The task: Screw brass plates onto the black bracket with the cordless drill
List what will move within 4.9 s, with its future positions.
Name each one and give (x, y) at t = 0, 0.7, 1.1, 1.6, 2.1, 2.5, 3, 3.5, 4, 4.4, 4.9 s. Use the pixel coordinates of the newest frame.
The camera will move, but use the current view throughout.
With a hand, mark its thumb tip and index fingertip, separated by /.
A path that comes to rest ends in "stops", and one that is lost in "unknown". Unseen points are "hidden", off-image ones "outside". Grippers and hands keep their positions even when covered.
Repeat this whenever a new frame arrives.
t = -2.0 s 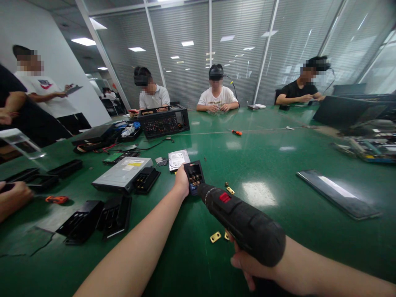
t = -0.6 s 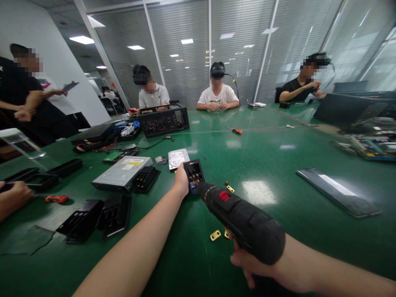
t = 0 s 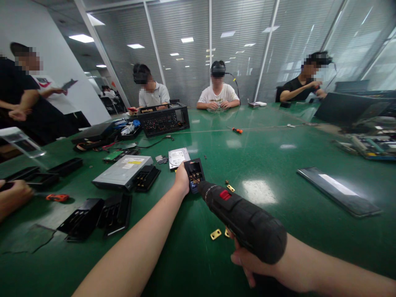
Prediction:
right hand: (223, 284)/(230, 242) (230, 274)/(230, 241) (228, 280)/(231, 242) (226, 281)/(233, 244) (226, 278)/(232, 243) (226, 277)/(231, 249) (227, 285)/(230, 246) (224, 286)/(228, 245) (223, 278)/(229, 242) (225, 284)/(229, 243) (222, 286)/(230, 244)

